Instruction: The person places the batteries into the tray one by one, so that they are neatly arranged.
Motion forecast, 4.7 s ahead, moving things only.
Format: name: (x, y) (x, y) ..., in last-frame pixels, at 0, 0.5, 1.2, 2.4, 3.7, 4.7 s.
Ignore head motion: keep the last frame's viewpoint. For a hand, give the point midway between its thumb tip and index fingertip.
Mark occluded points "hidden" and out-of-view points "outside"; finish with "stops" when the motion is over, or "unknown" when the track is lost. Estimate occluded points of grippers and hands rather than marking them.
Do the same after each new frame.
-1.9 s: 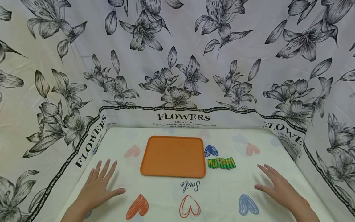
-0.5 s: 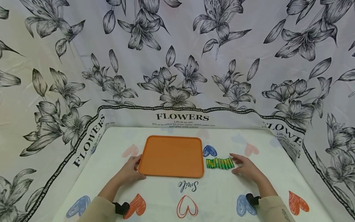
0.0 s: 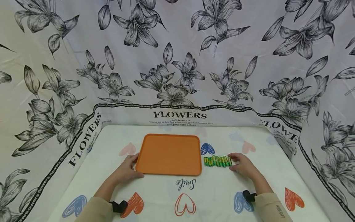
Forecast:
green and yellow battery: (230, 161) (231, 161) (222, 153) (191, 152) (160, 156) (156, 159)
right hand: (226, 163) (226, 161) (218, 153) (186, 153) (154, 158) (152, 158)

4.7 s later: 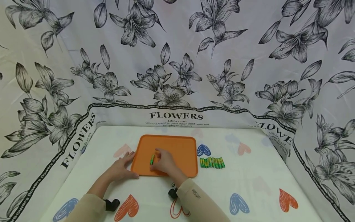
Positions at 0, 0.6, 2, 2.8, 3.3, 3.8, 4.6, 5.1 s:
green and yellow battery: (222, 163) (222, 163) (222, 163) (222, 163) (222, 163) (222, 163) (218, 159) (206, 156)
right hand: (148, 160) (155, 158) (192, 159) (214, 159) (220, 162) (218, 166) (215, 160) (202, 157)

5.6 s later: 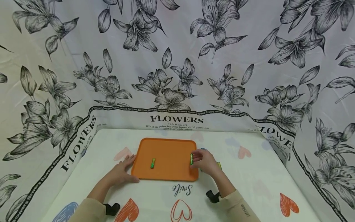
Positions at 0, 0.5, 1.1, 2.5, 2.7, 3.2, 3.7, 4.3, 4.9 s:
green and yellow battery: (192, 160) (181, 160) (163, 160) (156, 163) stops
right hand: (187, 161) (176, 162) (158, 162) (155, 162) (160, 161) (176, 158) (193, 160) (214, 164) (216, 169)

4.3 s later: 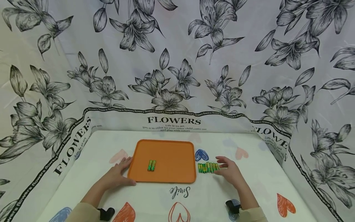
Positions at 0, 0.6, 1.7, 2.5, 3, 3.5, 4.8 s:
green and yellow battery: (218, 168) (218, 168) (201, 163) (176, 162) (161, 163) (157, 164) (156, 165)
right hand: (212, 165) (214, 171) (196, 165) (170, 164) (155, 165) (151, 168) (167, 162)

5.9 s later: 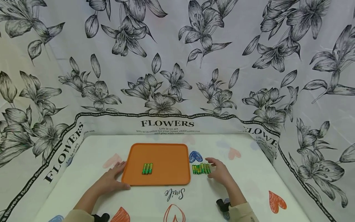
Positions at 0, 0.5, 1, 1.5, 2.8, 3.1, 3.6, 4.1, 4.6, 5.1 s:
green and yellow battery: (209, 168) (209, 168) (210, 167) (200, 165) (158, 167) (155, 167) stops
right hand: (204, 169) (205, 171) (206, 169) (195, 167) (152, 169) (148, 170) (147, 171) (149, 168) (162, 167) (178, 164)

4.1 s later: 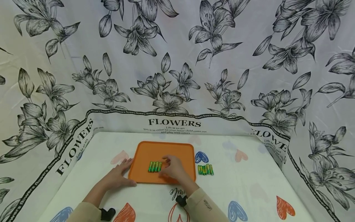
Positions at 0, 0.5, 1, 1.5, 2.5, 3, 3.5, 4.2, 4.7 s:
green and yellow battery: (211, 170) (211, 170) hidden hidden (212, 170) (209, 165) (195, 164) (173, 164) (165, 166)
right hand: (156, 166) (169, 166) (184, 164) (199, 165) (209, 172) (204, 167) (190, 165) (168, 165) (159, 168)

